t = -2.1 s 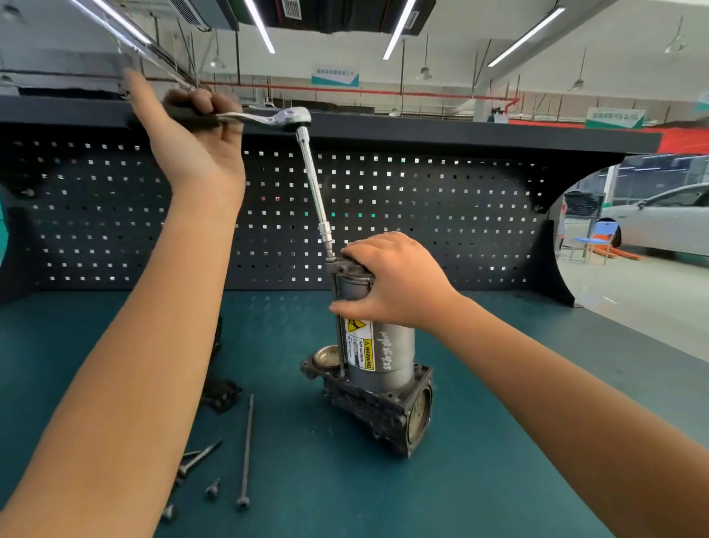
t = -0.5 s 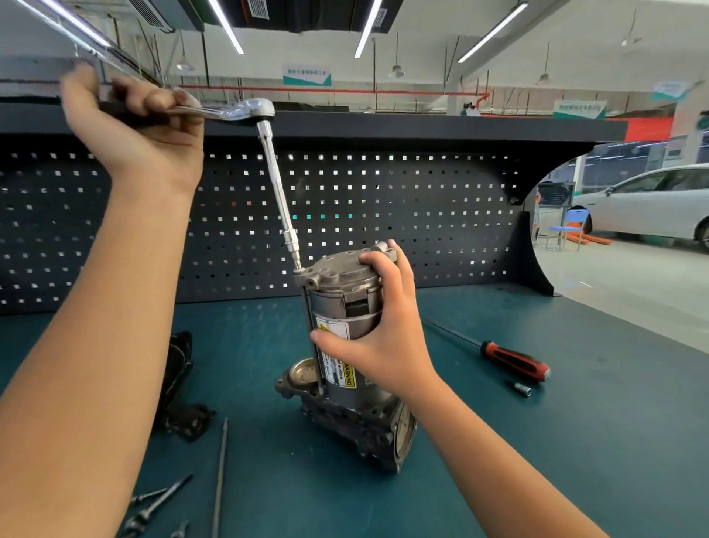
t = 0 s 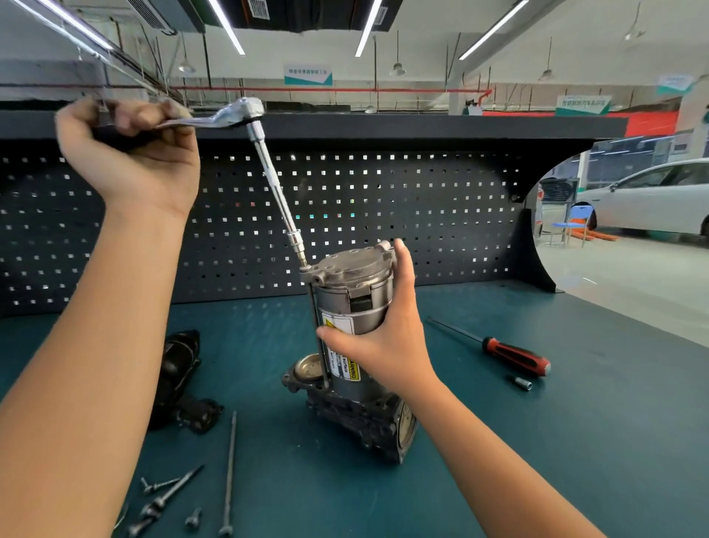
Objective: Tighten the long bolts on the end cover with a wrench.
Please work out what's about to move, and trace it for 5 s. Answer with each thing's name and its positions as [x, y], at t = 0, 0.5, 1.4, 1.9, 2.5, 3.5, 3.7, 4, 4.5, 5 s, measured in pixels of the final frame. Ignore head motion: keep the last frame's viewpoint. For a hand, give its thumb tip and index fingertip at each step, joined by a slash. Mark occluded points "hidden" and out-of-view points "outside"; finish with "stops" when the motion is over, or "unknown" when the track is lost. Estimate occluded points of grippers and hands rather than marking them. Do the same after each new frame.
ratchet wrench with extension bar: hidden hidden [144, 271] outside [246, 529] outside stops
metal compressor with warning label: hidden hidden [360, 360] [362, 362] [361, 359] [378, 358] [381, 364] [390, 364] stops

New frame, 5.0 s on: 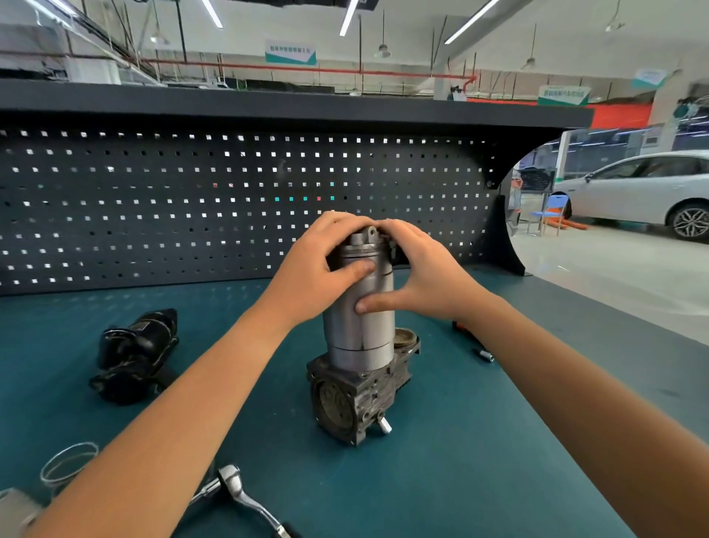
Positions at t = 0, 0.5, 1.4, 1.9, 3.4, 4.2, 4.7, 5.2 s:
ratchet wrench with extension bar: [238, 491] [238, 491] [253, 508] outside outside [252, 506] [225, 521] [225, 521]
long steel bolt: [147, 479] [147, 479] [147, 479] [147, 479] [147, 479] [147, 479] [273, 344] [327, 128]
left hand: [370, 261]/[379, 219] [362, 262]/[369, 222] [261, 467]/[206, 478] [256, 471]/[243, 477] [161, 527]/[207, 434] [279, 477]/[287, 457] [277, 335]/[282, 324] [294, 60]/[308, 63]
right hand: [351, 309]/[358, 228] [332, 312]/[377, 205] [326, 296]/[399, 223] [335, 295]/[387, 224] [337, 297]/[379, 220] [331, 287]/[399, 228] [327, 283]/[409, 227] [325, 283]/[407, 228]

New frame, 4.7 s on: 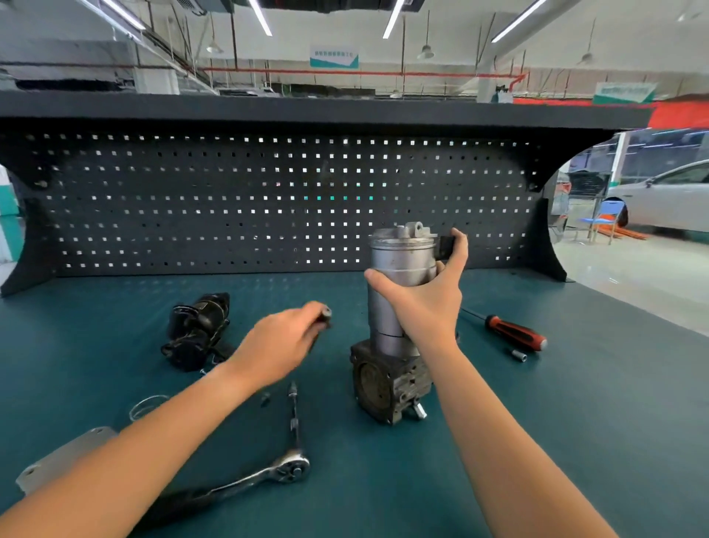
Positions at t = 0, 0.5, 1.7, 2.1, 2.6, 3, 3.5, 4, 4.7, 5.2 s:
metal compressor with warning label: [395, 327] [399, 329] [400, 327] [402, 327] [403, 327] [405, 330] [403, 330] [402, 332] [403, 335] [407, 335]
long steel bolt: [322, 318] [375, 134] [405, 233] [408, 256] [405, 297] [405, 299] [406, 297] [407, 295] [431, 299] [441, 311]
left hand: [320, 318]/[325, 309] [351, 75]/[363, 77] [404, 179]/[422, 154] [405, 196]/[425, 181] [408, 223]/[417, 209] [406, 219]/[413, 208] [406, 220]/[415, 207] [402, 232]/[417, 211] [408, 266]/[378, 227] [390, 290]/[366, 220]
right hand: [368, 272]/[446, 225] [366, 272]/[444, 225] [403, 304]/[429, 234] [449, 266]/[435, 236] [443, 267]/[435, 235] [394, 314]/[432, 228] [397, 312]/[431, 229] [390, 313]/[431, 228] [419, 223]/[426, 212] [330, 209]/[372, 215]

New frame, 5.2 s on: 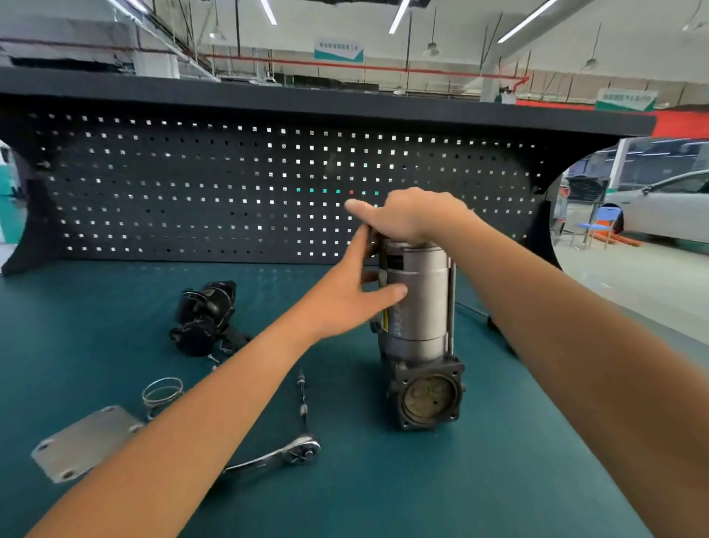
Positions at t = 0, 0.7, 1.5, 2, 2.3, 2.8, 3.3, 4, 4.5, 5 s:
ratchet wrench with extension bar: [284, 451] [291, 378] [301, 124] [308, 107] [309, 106] [307, 104] [359, 109] [383, 109] [348, 127] [379, 109]
left hand: [404, 282]/[382, 213] [311, 365]/[323, 362] [323, 89]/[327, 123] [333, 80]/[336, 109] [335, 81]/[334, 114] [335, 80]/[330, 116] [370, 69]/[343, 106] [404, 68]/[370, 91] [355, 81]/[331, 107] [396, 61]/[395, 100]
right hand: [346, 201]/[385, 209] [388, 167]/[389, 197] [403, 207]/[367, 219] [396, 218]/[366, 224] [395, 219]/[367, 226] [391, 219]/[364, 226] [400, 216]/[375, 232] [387, 218]/[386, 227] [388, 205]/[370, 217] [392, 182]/[382, 199]

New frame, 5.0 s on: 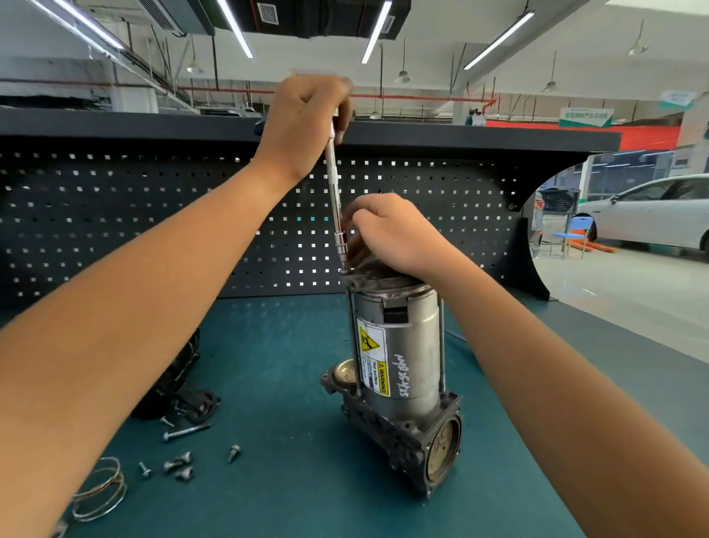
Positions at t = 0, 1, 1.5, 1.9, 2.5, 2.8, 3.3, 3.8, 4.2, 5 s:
ratchet wrench with extension bar: [330, 139] [311, 146] [330, 141] [328, 124] [293, 115] [326, 102] [325, 111] [339, 109] [324, 112] [352, 104]
left hand: [347, 86]/[350, 128] [330, 96]/[325, 138] [348, 106]/[319, 128] [352, 102]/[328, 141] [277, 93]/[252, 129] [319, 84]/[283, 115] [327, 102]/[274, 104] [347, 95]/[269, 98] [319, 74]/[282, 91] [338, 28]/[292, 75]
right hand: [356, 215]/[347, 232] [321, 221]/[318, 243] [329, 227]/[334, 242] [334, 229]/[349, 248] [326, 227]/[331, 246] [331, 225]/[340, 250] [315, 235]/[351, 259] [328, 241]/[374, 259] [317, 234]/[362, 257] [335, 238]/[380, 264]

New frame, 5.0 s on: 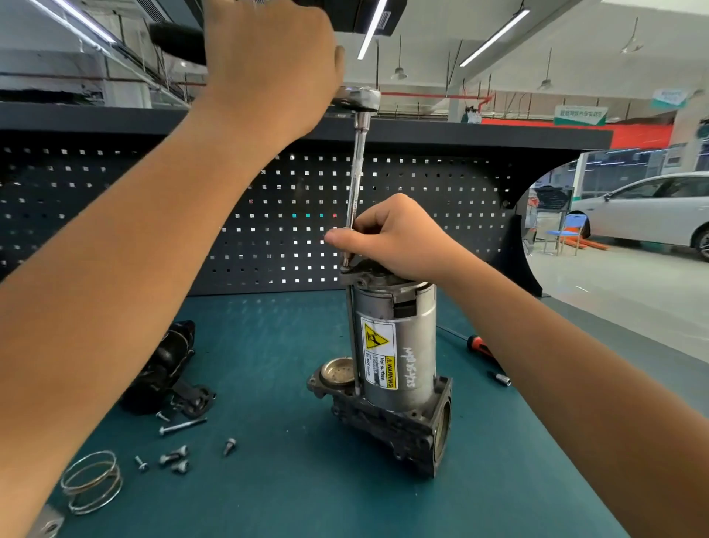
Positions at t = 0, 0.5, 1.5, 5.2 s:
ratchet wrench with extension bar: [346, 100] [322, 106] hidden hidden
left hand: [331, 24]/[286, 71] [307, 49]/[270, 81] unknown
right hand: [329, 233]/[374, 259] [318, 224]/[347, 253] [327, 220]/[369, 253] [326, 242]/[354, 262]

